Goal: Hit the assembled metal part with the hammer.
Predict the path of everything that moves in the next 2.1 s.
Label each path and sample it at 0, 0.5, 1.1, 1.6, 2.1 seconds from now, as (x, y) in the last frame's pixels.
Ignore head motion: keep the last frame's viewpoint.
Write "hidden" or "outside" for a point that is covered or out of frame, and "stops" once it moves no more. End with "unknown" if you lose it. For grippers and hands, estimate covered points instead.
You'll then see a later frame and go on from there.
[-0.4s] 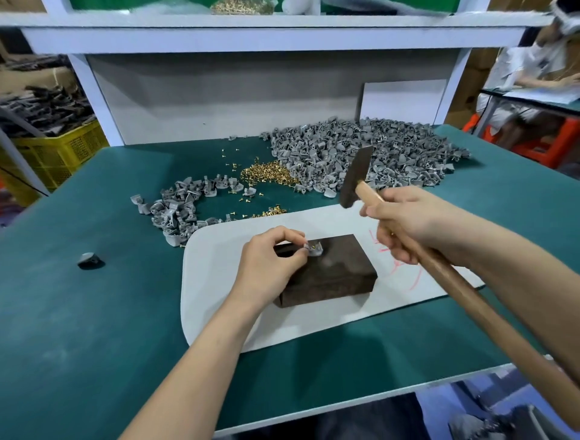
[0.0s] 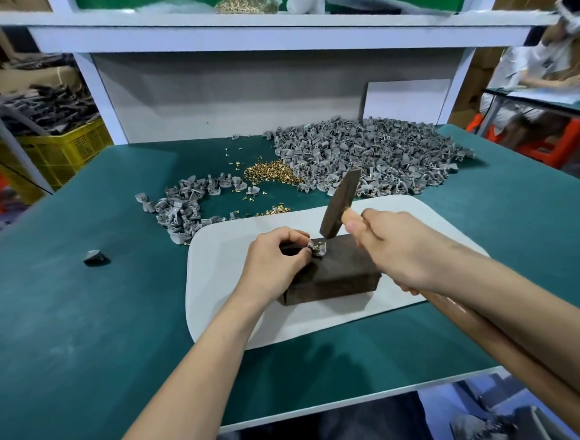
hammer with wooden handle: (347, 214) (350, 206) (343, 211) (345, 204) (337, 221)

